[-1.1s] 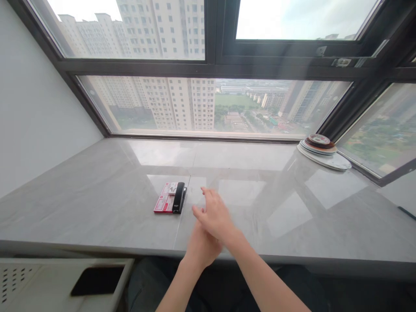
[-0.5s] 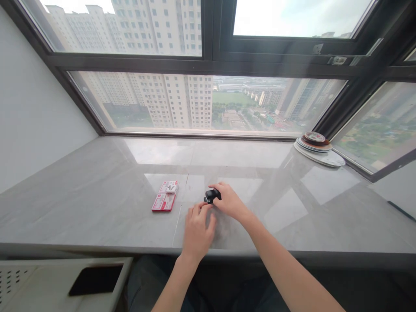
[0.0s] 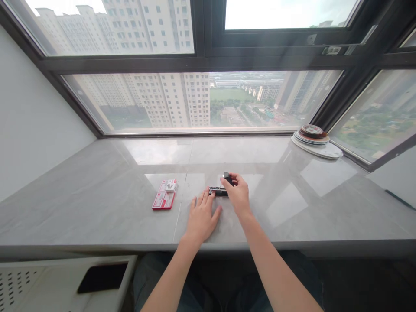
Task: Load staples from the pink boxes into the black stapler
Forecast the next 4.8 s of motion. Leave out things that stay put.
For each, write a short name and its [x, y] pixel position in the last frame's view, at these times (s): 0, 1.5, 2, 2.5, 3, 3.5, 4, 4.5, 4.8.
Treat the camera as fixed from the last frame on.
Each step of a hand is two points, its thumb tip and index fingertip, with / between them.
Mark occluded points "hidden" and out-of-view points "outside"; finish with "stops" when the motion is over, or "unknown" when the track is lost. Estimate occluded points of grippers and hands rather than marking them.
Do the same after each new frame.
black stapler: [221, 188] [232, 189] [232, 189] [232, 189] [232, 189] [240, 200] [239, 200] [230, 202] [222, 203]
pink staple box: [168, 201] [234, 209] [222, 210] [233, 208] [229, 213] [232, 216] stops
left hand: [219, 207]/[217, 194] [222, 215]/[224, 200] [221, 216]/[223, 198] [220, 207]/[220, 199] [212, 197]/[208, 188] [221, 210]/[218, 203] stops
right hand: [224, 181]/[227, 178] [243, 206]/[249, 214] [229, 207]/[227, 211] [242, 214]/[238, 204] [228, 217]/[226, 213] [225, 203]/[223, 202] [232, 209]/[232, 207] [241, 197]/[240, 193] [229, 205]/[228, 201]

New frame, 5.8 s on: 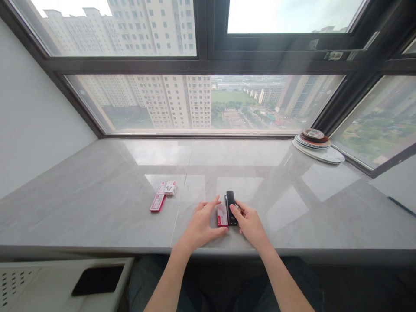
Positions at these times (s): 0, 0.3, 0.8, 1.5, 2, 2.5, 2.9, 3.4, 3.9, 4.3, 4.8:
black stapler: [231, 207] [230, 208] [231, 208] [231, 207] [231, 207] [230, 209] [231, 209] [231, 211] [231, 211] [230, 210] [248, 206]
pink staple box: [222, 215] [223, 224] [223, 224] [223, 224] [223, 224] [223, 224] [223, 224] [223, 224] [223, 224] [224, 227] [245, 224]
pink staple box: [157, 203] [157, 202] [200, 216] [223, 218] [223, 218] [223, 218] [223, 218] [223, 218] [223, 218] [223, 225] [245, 221]
pink staple box: [162, 188] [162, 188] [162, 188] [160, 188] [163, 210] [180, 221] [223, 215] [223, 215] [222, 214] [221, 214] [242, 211]
small white patterned box: [170, 188] [170, 188] [170, 188] [170, 188] [170, 188] [170, 188] [170, 188] [170, 188] [175, 188] [221, 198] [236, 195]
left hand: [222, 223]/[223, 197] [159, 202]/[141, 196] [205, 226]/[203, 208] [166, 183]/[169, 175] [165, 221]/[165, 206] [186, 231]/[187, 211] [225, 228]/[230, 207] [228, 231]/[229, 205] [179, 184]/[178, 185] [217, 193]/[220, 198] [236, 196]/[233, 191]
right hand: [233, 206]/[231, 201] [233, 206]/[232, 202] [233, 206]/[232, 202] [233, 206]/[232, 203] [233, 206]/[231, 203] [233, 207]/[232, 204] [234, 207]/[231, 208] [235, 208]/[232, 212] [229, 234]/[236, 208] [226, 229]/[226, 210] [248, 226]/[243, 214]

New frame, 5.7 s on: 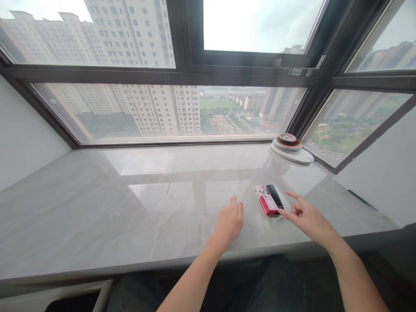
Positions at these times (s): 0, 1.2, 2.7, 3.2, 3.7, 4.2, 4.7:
black stapler: [275, 198] [275, 198] [275, 198] [276, 198] [219, 203] [227, 205] [228, 205]
pink staple box: [268, 211] [268, 211] [268, 211] [268, 211] [211, 217] [201, 215] [192, 212]
pink staple box: [268, 207] [268, 207] [268, 207] [268, 207] [210, 215] [194, 210] [172, 196]
pink staple box: [270, 203] [270, 203] [270, 203] [270, 203] [210, 207] [193, 206] [168, 193]
small white patterned box: [261, 191] [261, 191] [261, 191] [261, 191] [208, 194] [187, 192] [187, 192]

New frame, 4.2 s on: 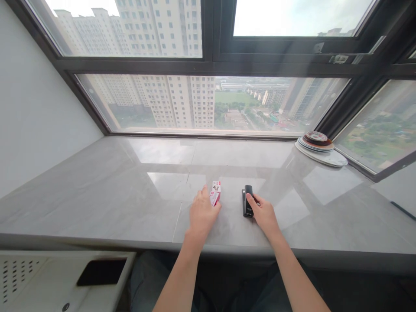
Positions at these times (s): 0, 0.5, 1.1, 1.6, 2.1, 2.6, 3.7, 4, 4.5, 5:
black stapler: [248, 200] [248, 201] [244, 201] [234, 203] [221, 196] [236, 201] stops
pink staple box: [220, 206] [211, 203] [214, 200] [228, 219] [220, 215] [220, 215] [220, 215] [220, 215] [227, 216] [228, 215]
pink staple box: [215, 201] [194, 185] stops
pink staple box: [214, 197] [190, 182] [174, 203] stops
left hand: [217, 201]/[207, 184] [194, 185]/[188, 178] [219, 203]/[217, 192] [230, 230]/[229, 207] [221, 223]/[219, 205] [218, 221]/[220, 209] [216, 223]/[218, 208] [216, 224]/[215, 214] [209, 214]/[208, 221] [222, 213]/[224, 206]
right hand: [248, 195]/[246, 198] [249, 196]/[247, 198] [244, 202]/[248, 197] [240, 205]/[234, 197] [219, 193]/[218, 190] [262, 203]/[259, 208] [219, 202]/[219, 203] [216, 207]/[216, 208] [245, 215]/[248, 223] [257, 202]/[255, 197]

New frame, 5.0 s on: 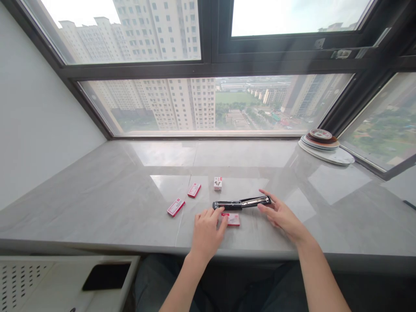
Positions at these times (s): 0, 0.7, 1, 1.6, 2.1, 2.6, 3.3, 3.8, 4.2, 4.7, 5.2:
black stapler: [241, 204] [225, 203] [227, 200] [230, 203] [239, 207] [211, 204] [178, 198] stops
pink staple box: [231, 219] [231, 222] [191, 218] [194, 206] hidden hidden hidden hidden [169, 206] stops
pink staple box: [194, 190] [194, 190] [194, 190] [195, 189] [212, 185] [196, 192] hidden hidden [166, 191] stops
pink staple box: [176, 207] [176, 207] [178, 204] hidden hidden hidden hidden hidden [160, 206] stops
small white patterned box: [218, 184] [218, 184] [218, 184] [218, 184] [220, 183] [204, 193] [171, 190] stops
left hand: [225, 217]/[226, 209] [232, 228]/[232, 219] [196, 216]/[193, 215] [198, 207]/[195, 188] [224, 195]/[223, 183] [204, 209]/[206, 196] [170, 202]/[175, 190] [172, 205]/[177, 193] [223, 216]/[223, 200] [223, 217]/[224, 201] unknown
right hand: [260, 205]/[259, 199] [226, 203]/[226, 198] [227, 201]/[229, 198] [230, 201]/[228, 195] [240, 203]/[237, 202] [211, 202]/[208, 197] [179, 199]/[177, 195] [218, 202]/[218, 191] [236, 219]/[233, 203] stops

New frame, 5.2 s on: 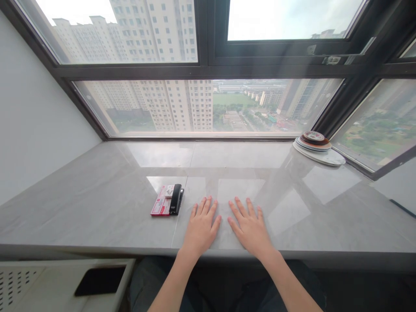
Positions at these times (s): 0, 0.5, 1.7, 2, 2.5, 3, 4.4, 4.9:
black stapler: [176, 199] [176, 199] [176, 199] [176, 199] [193, 195] [219, 193] [231, 189] [231, 189]
pink staple box: [166, 207] [166, 207] [166, 207] [166, 207] [166, 207] [166, 207] [225, 218] [232, 214]
right hand: [231, 220]/[230, 202] [231, 218]/[230, 202] [232, 219]/[230, 202] [205, 208]/[210, 193] [192, 196]/[190, 188] [219, 194]/[215, 186] [230, 213]/[233, 220] [238, 210]/[240, 211]

